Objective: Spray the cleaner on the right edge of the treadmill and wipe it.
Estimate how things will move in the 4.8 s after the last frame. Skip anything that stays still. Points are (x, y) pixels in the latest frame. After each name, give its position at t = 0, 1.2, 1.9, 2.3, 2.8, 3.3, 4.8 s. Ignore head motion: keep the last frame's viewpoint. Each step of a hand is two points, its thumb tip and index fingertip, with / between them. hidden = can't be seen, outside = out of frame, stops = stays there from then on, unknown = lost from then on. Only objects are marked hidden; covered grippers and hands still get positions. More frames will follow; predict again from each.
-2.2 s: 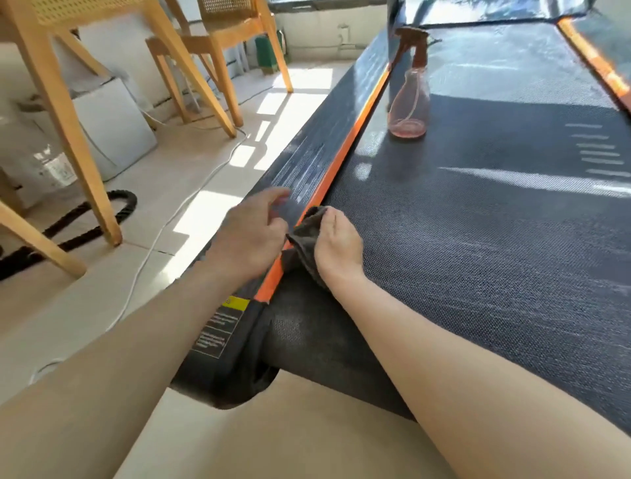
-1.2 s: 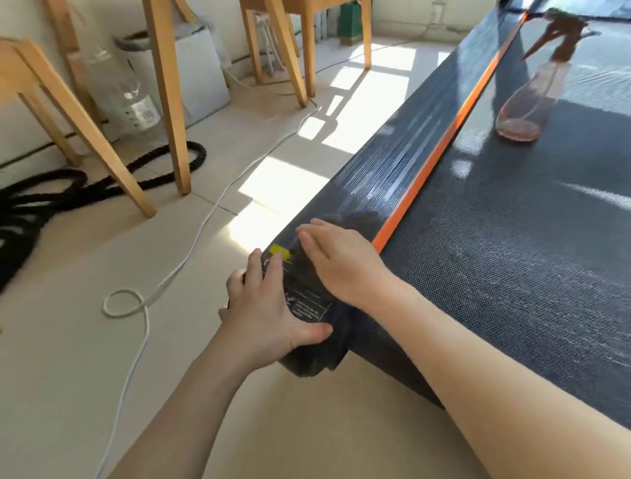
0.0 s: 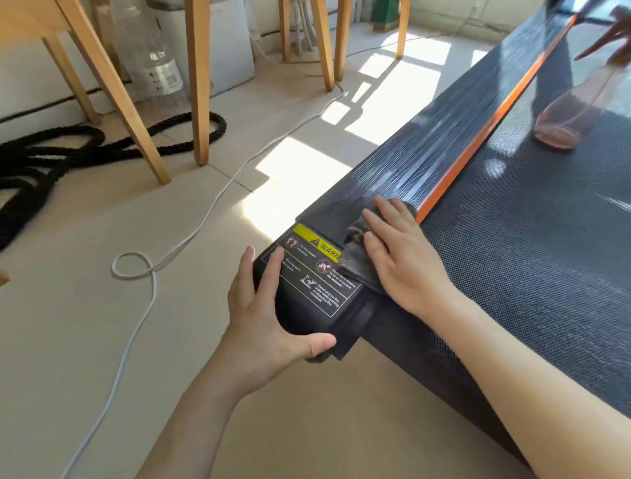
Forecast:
dark gray cloth: (370, 247) (395, 230) (529, 321) (465, 274) outside outside outside
left hand: (332, 348)/(280, 246) (328, 286)/(307, 240) (503, 342)/(508, 310) (430, 304)/(457, 275) outside outside outside
right hand: (367, 233)/(365, 205) (404, 212)/(412, 193) (547, 335)/(541, 302) (430, 299)/(422, 267) outside outside outside

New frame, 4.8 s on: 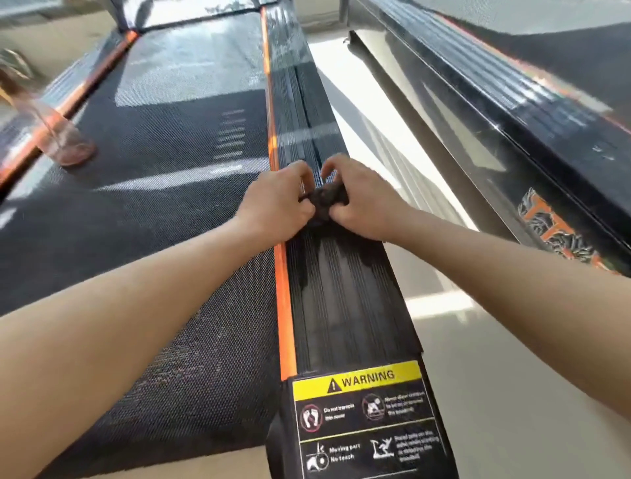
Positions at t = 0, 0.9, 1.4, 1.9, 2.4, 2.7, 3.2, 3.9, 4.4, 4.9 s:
dark gray cloth: (323, 201) (300, 292) (257, 237) (201, 157) (191, 198) (159, 194) (197, 220) (189, 189) (229, 170) (216, 195)
left hand: (309, 202)/(313, 190) (278, 274)/(268, 282) (232, 202)/(235, 195) (158, 157)/(162, 124) (173, 155)/(185, 158) (175, 141)/(177, 147) (177, 186)/(177, 200) (168, 203)/(179, 171) (255, 174)/(247, 159) (222, 204)/(230, 207)
right hand: (335, 207)/(325, 180) (278, 250)/(272, 241) (256, 205)/(255, 204) (260, 114)/(248, 114) (224, 197)/(239, 178) (201, 206)/(199, 203) (233, 187)/(246, 190) (190, 187)/(197, 165) (247, 155)/(235, 158) (236, 188)/(230, 187)

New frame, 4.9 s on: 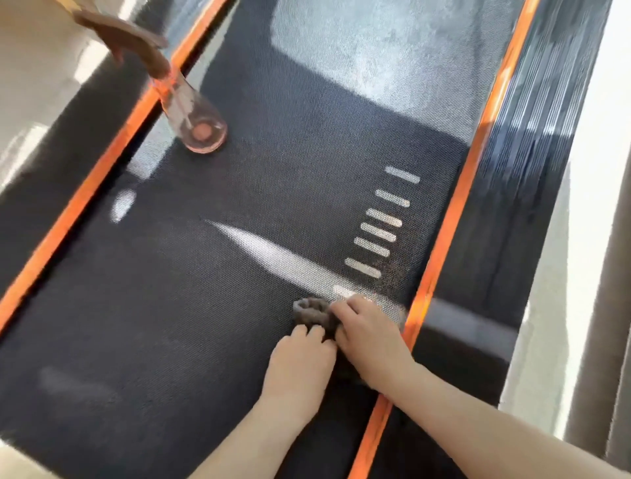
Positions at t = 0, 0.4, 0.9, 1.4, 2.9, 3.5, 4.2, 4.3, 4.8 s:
dark gray cloth: (320, 318) (342, 274) (165, 204) (144, 184) (115, 203) (122, 256) (85, 259) (74, 247) (133, 217)
pink translucent spray bottle: (182, 101) (182, 101) (182, 101) (159, 90) (153, 259) (160, 325) (148, 344) (139, 343) (175, 340)
left hand: (320, 351)/(327, 340) (303, 305)/(302, 302) (129, 224)/(128, 221) (158, 192)/(152, 162) (110, 211)/(117, 187) (101, 258)/(118, 236) (64, 264)/(82, 242) (52, 248)/(69, 225) (144, 229)/(136, 205)
right hand: (345, 327)/(341, 319) (366, 262)/(373, 247) (138, 226)/(147, 200) (99, 65)/(119, 10) (139, 150)/(139, 167) (154, 222)/(165, 233) (125, 239)/(140, 253) (116, 237)/(135, 258) (175, 234)/(176, 250)

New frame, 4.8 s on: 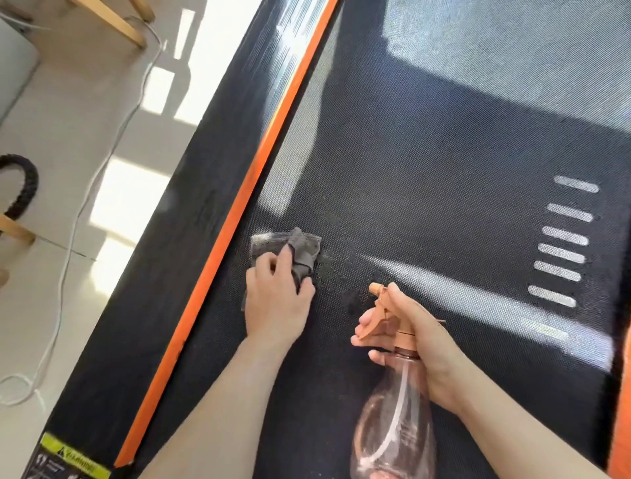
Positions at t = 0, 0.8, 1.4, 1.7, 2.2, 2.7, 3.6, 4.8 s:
dark gray cloth: (286, 259) (347, 242) (290, 230) (275, 209) (375, 269) (430, 236) (528, 294) (437, 316)
pink translucent spray bottle: (396, 400) (466, 251) (374, 183) (349, 119) (310, 128) stops
left hand: (301, 271)/(285, 244) (364, 260)/(360, 229) (294, 253)/(293, 221) (297, 222)/(298, 191) (398, 286)/(406, 252) (458, 261)/(455, 228) (542, 338)/(550, 309) (453, 373)/(479, 322)
right hand: (383, 284)/(359, 295) (483, 172)/(474, 155) (338, 195)/(360, 139) (327, 128)/(345, 110) (329, 165)/(353, 109) (522, 282)/(514, 234) (559, 351)/(550, 304) (473, 375)/(481, 341)

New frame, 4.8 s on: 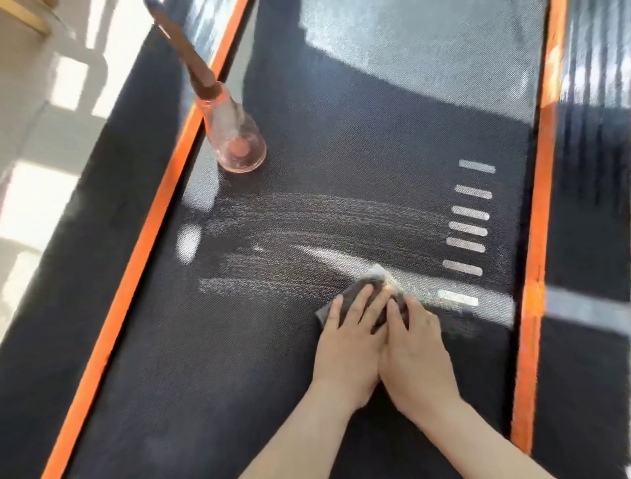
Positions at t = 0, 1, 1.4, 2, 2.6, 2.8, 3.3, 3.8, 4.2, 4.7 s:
dark gray cloth: (363, 296) (291, 330) (207, 345) (294, 370) (357, 302) (435, 335) (467, 408) (480, 384) (483, 375) outside
left hand: (380, 347)/(397, 297) (321, 393)/(325, 331) (220, 380)/(224, 332) (295, 403)/(300, 360) (369, 330)/(370, 283) (455, 372)/(459, 320) (478, 469)/(496, 414) (483, 401)/(500, 356) (480, 408)/(514, 375) outside
right hand: (395, 347)/(401, 314) (305, 378)/(317, 337) (229, 415)/(216, 354) (289, 413)/(302, 367) (367, 332)/(369, 313) (457, 370)/(453, 369) (492, 447)/(491, 446) (492, 409)/(499, 377) (485, 402)/(490, 382) outside

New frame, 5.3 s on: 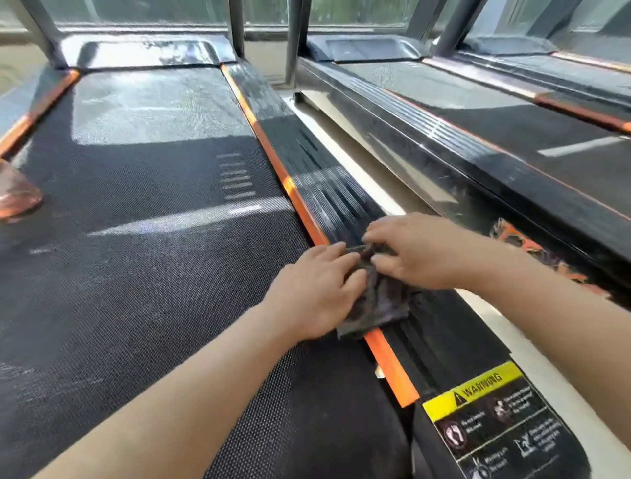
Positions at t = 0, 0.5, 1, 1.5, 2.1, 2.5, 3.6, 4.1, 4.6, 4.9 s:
dark gray cloth: (373, 294) (360, 267) (371, 269) (442, 343) (324, 282) (338, 341) (161, 329) outside outside outside
left hand: (367, 271)/(362, 262) (345, 267)/(339, 235) (368, 266)/(348, 246) (430, 344)/(423, 295) (317, 294)/(311, 262) (330, 349)/(334, 314) (117, 351)/(126, 331) outside outside outside
right hand: (370, 256)/(365, 249) (343, 261)/(335, 233) (366, 265)/(359, 233) (444, 359)/(433, 300) (324, 289)/(319, 248) (340, 352)/(329, 309) (133, 367)/(146, 312) outside outside outside

